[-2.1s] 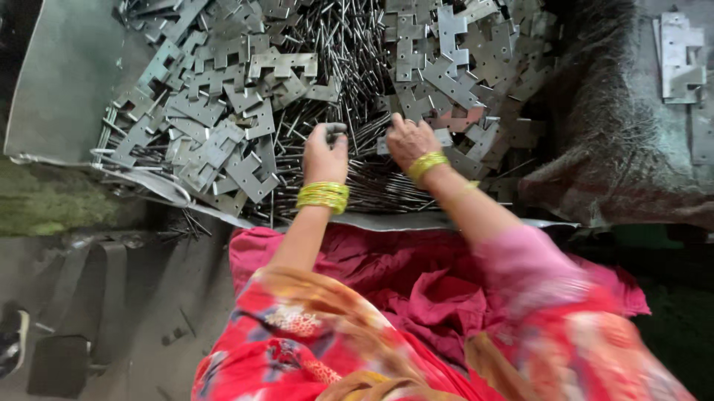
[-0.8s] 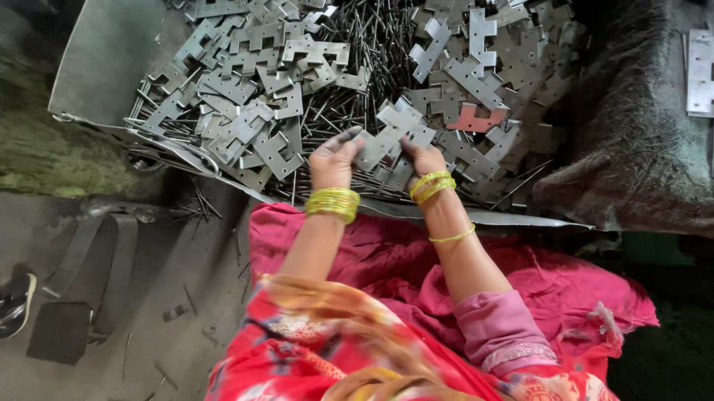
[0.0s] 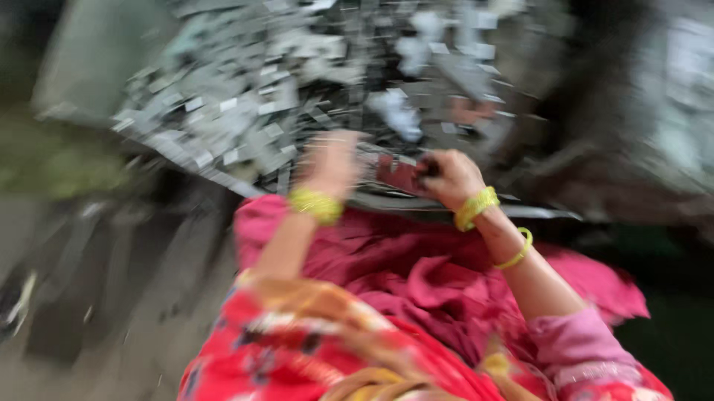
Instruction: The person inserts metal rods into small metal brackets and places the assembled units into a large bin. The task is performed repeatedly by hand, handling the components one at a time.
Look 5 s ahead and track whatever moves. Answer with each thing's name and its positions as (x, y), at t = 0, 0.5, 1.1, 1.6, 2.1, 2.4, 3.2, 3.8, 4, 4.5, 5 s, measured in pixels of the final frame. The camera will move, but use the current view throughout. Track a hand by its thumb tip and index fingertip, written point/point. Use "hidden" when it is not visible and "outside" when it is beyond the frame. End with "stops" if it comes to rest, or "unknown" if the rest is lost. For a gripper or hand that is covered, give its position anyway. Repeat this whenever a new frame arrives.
notched metal hinge leaf: (399, 178) (642, 94) (668, 84) stops
notched metal hinge leaf: (397, 164) (680, 76) (688, 88) stops
thin metal rod: (402, 168) (503, 132) (677, 71) (677, 71) (677, 71) (677, 71) (677, 71) (677, 71) (677, 71) hidden hidden
notched metal hinge leaf: hidden hidden (428, 105) (406, 136) (438, 132) (520, 122) (463, 146) (434, 146) (403, 164) (677, 32) (669, 15)
notched metal hinge leaf: (394, 114) (394, 114) (394, 114) (394, 114) (394, 114) (414, 119) (460, 107) (426, 134) (398, 153) (701, 21) (689, 15)
thin metal rod: hidden hidden hidden hidden hidden (507, 108) (454, 140) (428, 136) (402, 156) hidden hidden
left hand: (356, 158)/(354, 141) (357, 147)/(354, 138) (401, 77)/(392, 81) (377, 85)/(372, 87) (374, 104)/(379, 105) (394, 118)/(400, 102) (451, 98)/(439, 91) (421, 136)/(411, 129) (385, 163)/(383, 154) (332, 68)/(329, 64) (333, 84)/(329, 54)
right hand: (426, 179)/(426, 166) (646, 97)/(689, 97) (422, 115)/(415, 95) (420, 154)/(418, 152) (448, 151)/(448, 147) (538, 95)/(524, 96) (478, 128)/(465, 123) (438, 129)/(433, 122) (407, 146)/(414, 127) (653, 46)/(695, 44) (437, 118)/(448, 91)

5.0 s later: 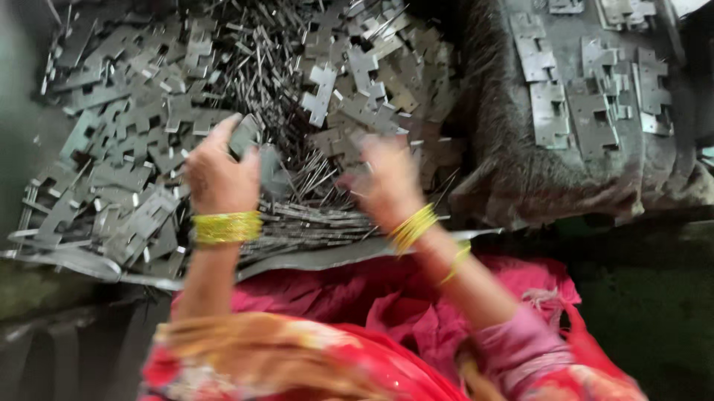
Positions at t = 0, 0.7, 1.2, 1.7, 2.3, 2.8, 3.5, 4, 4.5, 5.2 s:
notched metal hinge leaf: (254, 150) (342, 169) (342, 170) (344, 185) (523, 120) (370, 196) (328, 250) (499, 85) hidden hidden
notched metal hinge leaf: hidden hidden hidden hidden (403, 171) (343, 186) (328, 234) (520, 76) hidden hidden
thin metal rod: hidden hidden hidden hidden (501, 116) (369, 189) (334, 235) hidden hidden hidden
notched metal hinge leaf: hidden hidden hidden hidden hidden hidden hidden (215, 188) (301, 170) (326, 177)
left hand: (254, 153)/(243, 125) (273, 209)/(266, 197) (328, 190)/(328, 181) (268, 196)/(263, 178) (376, 162)/(382, 156) (339, 218)/(343, 200) (317, 241)/(320, 229) (226, 207)/(217, 203) (286, 172)/(283, 163) (258, 173)/(255, 171)
right hand: (364, 164)/(368, 138) (339, 144)/(335, 145) (371, 163)/(348, 162) (354, 186)/(352, 184) (512, 95)/(508, 92) (371, 167)/(341, 172) (343, 227)/(342, 203) (509, 98)/(531, 83) unknown

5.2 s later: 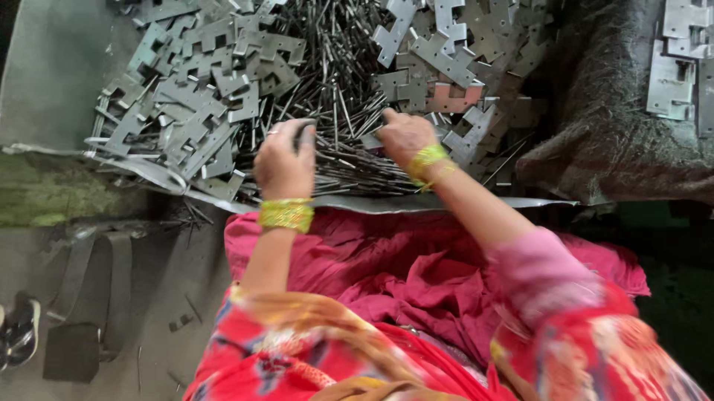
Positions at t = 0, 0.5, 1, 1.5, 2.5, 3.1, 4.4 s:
notched metal hinge leaf: (377, 138) (517, 128) (416, 160) (380, 179) hidden hidden hidden
notched metal hinge leaf: (399, 87) (409, 77) (394, 150) (375, 166) hidden hidden hidden
thin metal rod: hidden (504, 114) (404, 176) (380, 165) hidden hidden hidden
notched metal hinge leaf: hidden hidden hidden hidden (392, 127) (386, 131) (413, 141)
left hand: (312, 126)/(308, 123) (422, 95)/(394, 86) (382, 172)/(367, 154) (362, 177)/(366, 153) (368, 128)/(372, 115) (321, 119)/(320, 113) (266, 151)/(249, 133)
right hand: (393, 139)/(390, 141) (531, 103)/(515, 98) (414, 132)/(393, 134) (387, 161)/(392, 136) (408, 155)/(404, 127) (379, 138)/(376, 132) (403, 129)/(393, 124)

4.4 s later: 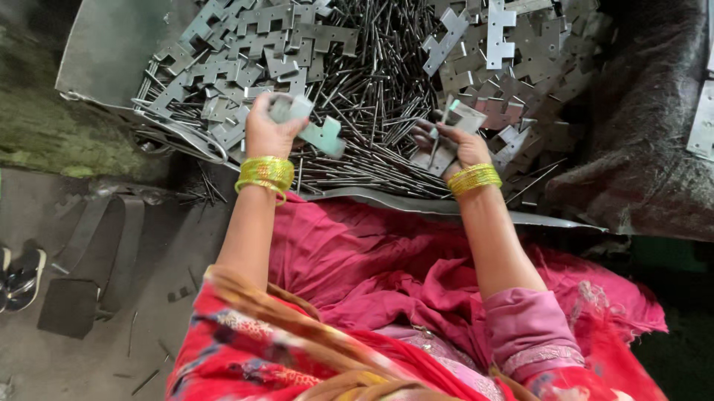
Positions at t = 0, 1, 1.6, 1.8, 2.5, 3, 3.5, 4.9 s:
notched metal hinge leaf: (450, 136) (427, 157) (394, 169) (488, 123) hidden hidden hidden hidden
notched metal hinge leaf: (309, 126) (412, 146) (395, 158) (504, 108) hidden hidden hidden hidden
thin metal rod: (440, 131) (416, 141) (407, 163) hidden hidden hidden hidden hidden
notched metal hinge leaf: hidden hidden hidden (265, 101) (482, 106) (426, 118) (536, 104) (415, 173)
notched metal hinge leaf: (445, 40) (445, 40) (445, 40) (445, 40) (445, 40) (445, 40) (456, 40) (392, 163)
thin metal rod: hidden hidden hidden hidden hidden hidden (495, 122) (406, 177)
left hand: (308, 126)/(296, 107) (404, 169)/(392, 152) (353, 132)/(344, 107) (256, 127)/(244, 115) (451, 120)/(458, 118) (324, 139)/(326, 125) (430, 46)/(421, 42) (373, 168)/(368, 158)
right hand: (441, 123)/(432, 118) (429, 127)/(422, 130) (411, 169)/(419, 158) (505, 136)/(513, 132) (551, 101)/(510, 130) (426, 138)/(437, 131) (522, 127)/(527, 113) (424, 147)/(408, 147)

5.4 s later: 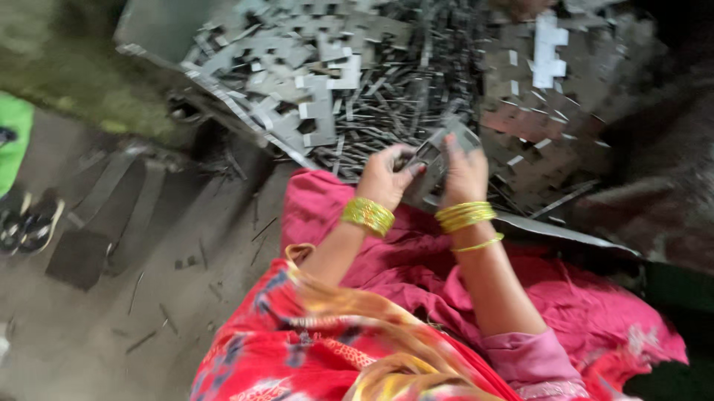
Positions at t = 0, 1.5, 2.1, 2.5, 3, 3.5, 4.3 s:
notched metal hinge leaf: (446, 162) outside outside outside outside outside hidden
notched metal hinge leaf: (430, 154) outside outside outside outside outside hidden
thin metal rod: (427, 148) outside outside outside outside outside hidden
notched metal hinge leaf: hidden (508, 96) (542, 104) (548, 118) (489, 106) (563, 131) (461, 150)
notched metal hinge leaf: hidden hidden hidden hidden (331, 114) (412, 85) (451, 138)
thin metal rod: hidden hidden hidden hidden hidden (555, 121) (457, 134)
left hand: (422, 165)/(419, 152) (422, 125)/(409, 102) (467, 101)/(460, 91) (467, 84)/(463, 75) (345, 125)/(321, 114) (422, 93)/(413, 87) (437, 159)/(435, 153)
right hand: (449, 132)/(451, 125) (493, 102)/(491, 91) (548, 122)/(551, 104) (535, 128)/(535, 123) (511, 103)/(509, 103) (575, 99)/(561, 97) (478, 124)/(489, 106)

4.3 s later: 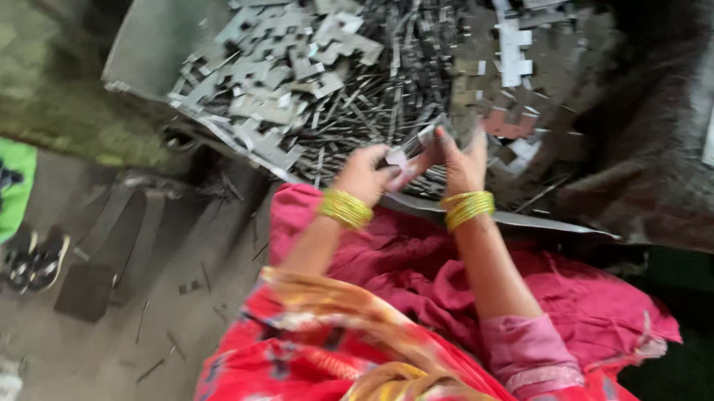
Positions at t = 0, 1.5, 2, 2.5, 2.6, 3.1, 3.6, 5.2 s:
notched metal hinge leaf: hidden (452, 116) (435, 119) (604, 79) (581, 69) (447, 123) (445, 158) hidden
notched metal hinge leaf: hidden hidden hidden hidden hidden (380, 137) (415, 131) hidden
thin metal rod: hidden hidden hidden hidden (463, 140) (449, 146) (436, 152) hidden
left hand: (401, 169)/(400, 163) (431, 140)/(416, 119) (334, 130)/(319, 120) (475, 126)/(472, 130) (443, 144)/(438, 135) (367, 149)/(356, 131) (396, 130)/(392, 123) (420, 75)/(417, 76)
right hand: (436, 131)/(446, 111) (485, 98)/(467, 104) (430, 130)/(418, 122) (618, 48)/(607, 49) (560, 65)/(564, 64) (453, 122)/(448, 120) (459, 121)/(441, 122) (586, 60)/(605, 23)

